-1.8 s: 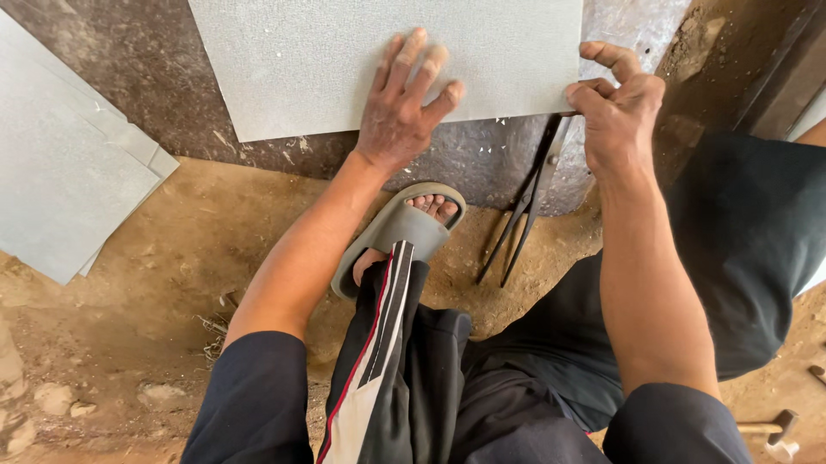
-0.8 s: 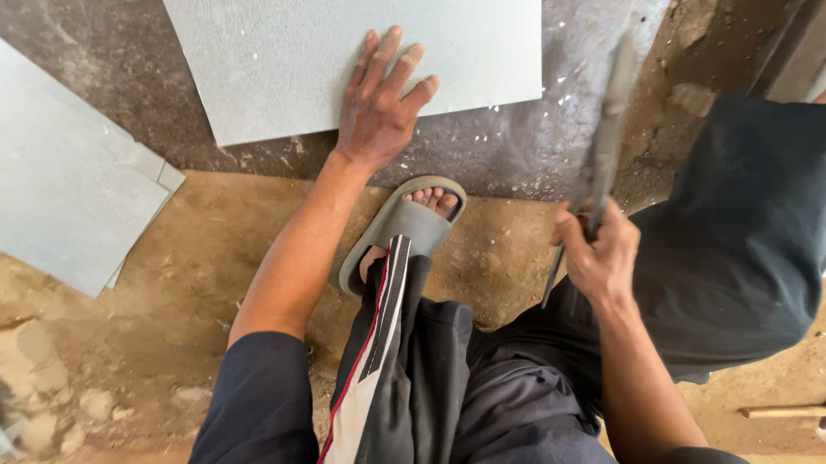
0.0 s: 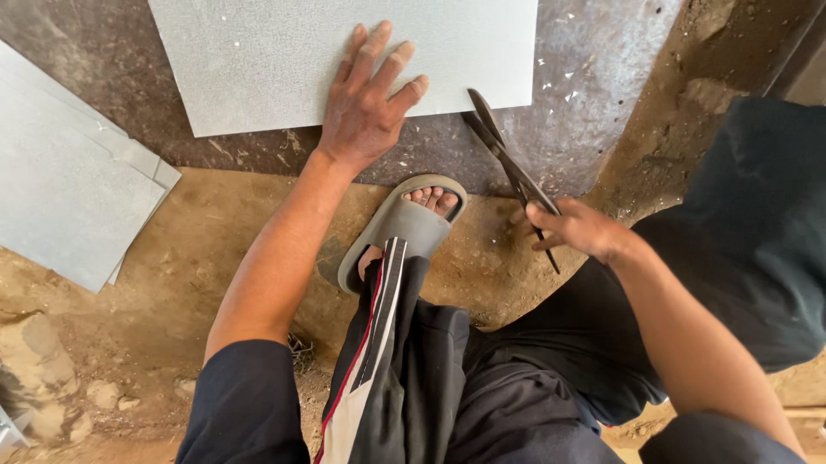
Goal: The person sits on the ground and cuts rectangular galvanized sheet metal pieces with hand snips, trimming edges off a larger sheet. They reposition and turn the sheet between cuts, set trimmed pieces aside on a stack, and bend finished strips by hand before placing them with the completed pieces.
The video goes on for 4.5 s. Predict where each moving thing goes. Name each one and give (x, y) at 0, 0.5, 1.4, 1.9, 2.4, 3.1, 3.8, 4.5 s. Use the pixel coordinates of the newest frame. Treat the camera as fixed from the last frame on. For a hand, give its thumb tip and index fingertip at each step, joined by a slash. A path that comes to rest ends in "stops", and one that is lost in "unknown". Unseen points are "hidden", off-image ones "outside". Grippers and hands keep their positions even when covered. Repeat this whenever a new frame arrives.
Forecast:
long metal hand snips: (516, 174) (525, 164) (526, 165) (542, 169) (553, 157) (559, 147) (575, 142) (554, 135)
rectangular galvanized metal sheet: (348, 52) (356, 58) (354, 56) (397, 38) (395, 29) (403, 16) (415, 12) outside
left hand: (407, 84)/(425, 85) (408, 88)/(429, 90) (407, 92)/(425, 91) (504, 89)/(513, 78) (516, 79)/(519, 70) (527, 69)/(528, 60) (522, 67)/(535, 54) (526, 63)/(533, 43)
right hand: (531, 211)/(521, 218) (533, 191)/(532, 216) (528, 186)/(547, 213) (525, 192)/(499, 203) (534, 178)/(505, 188) (532, 160)/(518, 195) (554, 163)/(526, 184) (552, 54)/(539, 72)

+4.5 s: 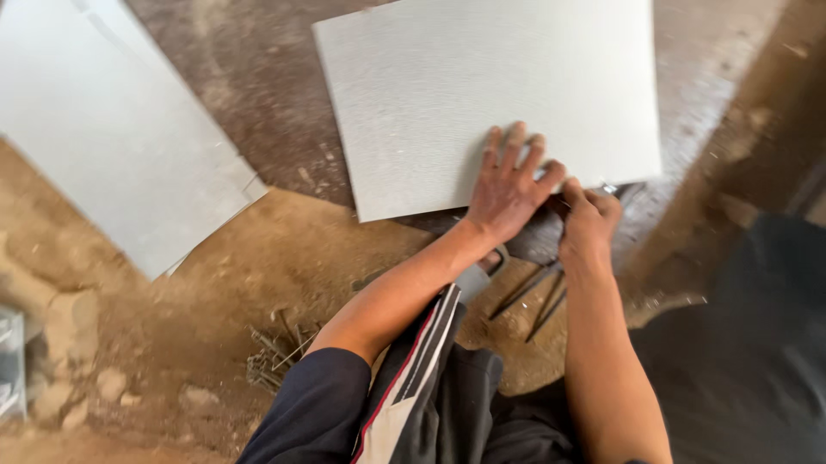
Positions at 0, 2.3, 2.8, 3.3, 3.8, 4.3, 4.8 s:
long metal hand snips: (555, 268) (555, 268) (555, 268) (555, 268) (585, 223) (640, 184) (559, 192)
rectangular galvanized metal sheet: (497, 97) (522, 24) (540, 74) (538, 57) (517, 6) (524, 2) outside
left hand: (545, 176)/(553, 164) (411, 144)/(400, 130) (437, 169)/(397, 135) (437, 164)/(400, 135) (443, 152)/(405, 121) (431, 130)/(422, 122) (432, 125)/(427, 121)
right hand: (568, 172)/(556, 183) (512, 28)/outside (550, 106)/(553, 84) (549, 124)/(573, 79) (553, 225)/(600, 231) (548, 216)/(580, 208) (538, 213)/(560, 201)

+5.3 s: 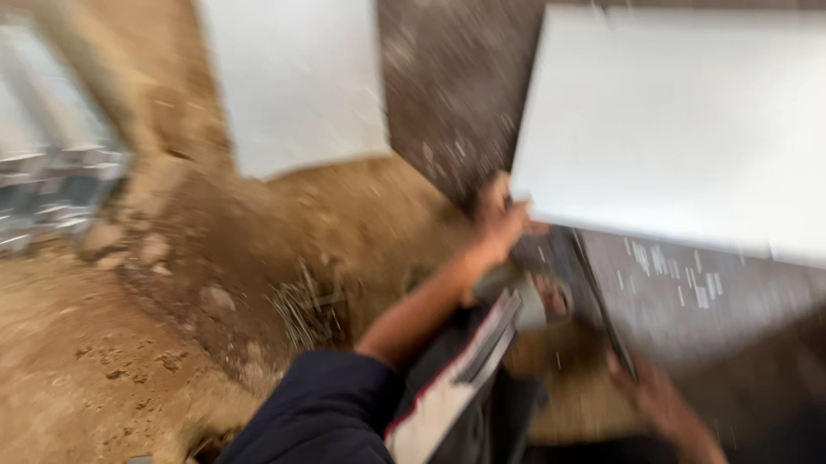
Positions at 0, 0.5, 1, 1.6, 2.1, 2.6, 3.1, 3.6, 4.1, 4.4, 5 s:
long metal hand snips: (601, 307) (593, 303) (597, 297) (596, 296) (592, 295) (579, 329) (587, 325) (580, 325) (583, 323) (624, 370) (668, 335)
rectangular galvanized metal sheet: (684, 126) (671, 206) (671, 201) (674, 201) (672, 202) (632, 214) (632, 216) (634, 214) (631, 212) (629, 212) (705, 179)
left hand: (531, 195)/(529, 187) (528, 204)/(525, 200) (531, 205)/(530, 200) (530, 206)/(528, 201) (536, 205)/(531, 194) (607, 260)/(604, 236) (615, 263)/(611, 234) (616, 265)/(609, 235) (615, 265)/(607, 234) (609, 259)/(604, 230) (612, 234)/(609, 220)
right hand: (606, 355)/(609, 338) (604, 343)/(594, 342) (614, 330)/(605, 338) (608, 328)/(623, 359) (605, 330)/(611, 345) (555, 368)/(540, 352) (563, 357)/(554, 341) (555, 352)/(540, 373) (562, 352)/(550, 366) (600, 393)/(570, 375) (646, 282)/(645, 294)

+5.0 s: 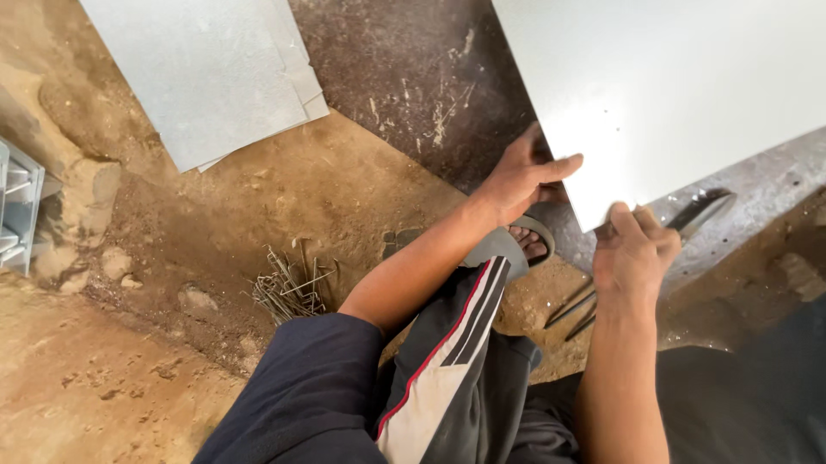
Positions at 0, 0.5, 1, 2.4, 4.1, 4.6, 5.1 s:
rectangular galvanized metal sheet: (671, 77) (531, 51) (194, 69) hidden (217, 41) stops
rectangular galvanized metal sheet: hidden hidden hidden outside hidden (637, 151) (689, 156)
left hand: (577, 158)/(574, 144) (400, 139)/(401, 142) (226, 112)/(228, 106) (514, 265)/(515, 254) (511, 184)/(518, 153) (353, 109)/(335, 83) (456, 63)/(434, 14)
right hand: (620, 203)/(620, 216) (614, 268)/(596, 269) (594, 269)/(584, 280) outside unknown

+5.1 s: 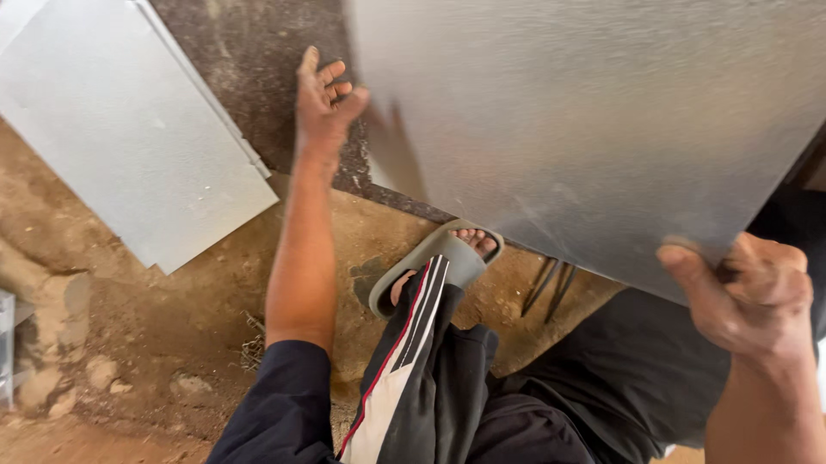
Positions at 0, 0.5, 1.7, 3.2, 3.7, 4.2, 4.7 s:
long metal hand snips: (552, 281) (552, 281) (552, 281) (552, 281) (552, 281) (552, 281) (623, 225)
rectangular galvanized metal sheet: (581, 116) (477, 119) (440, 85) (457, 108) (440, 117) (424, 122) (429, 115)
left hand: (363, 95)/(332, 61) (300, 141)/(284, 152) (319, 123)/(302, 122) (337, 171)/(298, 124) (477, 186)/(483, 147) (466, 148)/(480, 146) (466, 145)/(480, 144)
right hand: (676, 242)/(684, 243) (597, 123)/(599, 151) (570, 129)/(581, 141) (559, 164)/(583, 126) (582, 157)/(598, 126) (563, 253)/(596, 256) (591, 267)/(588, 274)

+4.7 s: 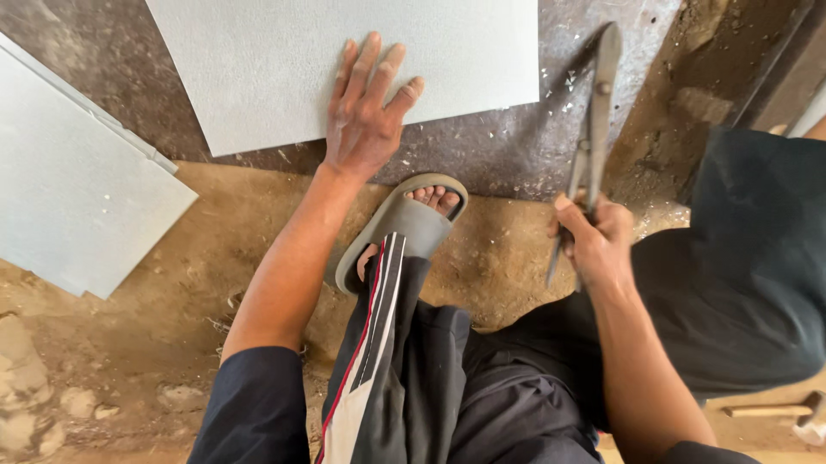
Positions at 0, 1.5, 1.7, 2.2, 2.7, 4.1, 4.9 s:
long metal hand snips: (591, 155) (522, 165) (524, 167) (538, 178) (528, 151) (534, 144) (508, 195)
rectangular galvanized metal sheet: (348, 58) (349, 53) (347, 53) (371, 42) (383, 14) (382, 20) (391, 17)
left hand: (401, 89)/(417, 85) (390, 92)/(411, 89) (393, 90)/(415, 88) (441, 78)/(463, 64) (471, 84)/(483, 63) (476, 77)/(487, 60) (479, 82)/(485, 60)
right hand: (561, 208)/(559, 215) (549, 205)/(557, 232) (548, 211)/(569, 236) (519, 232)/(496, 224) (504, 195)/(479, 192) (498, 168)/(494, 194) (534, 76)/(519, 81)

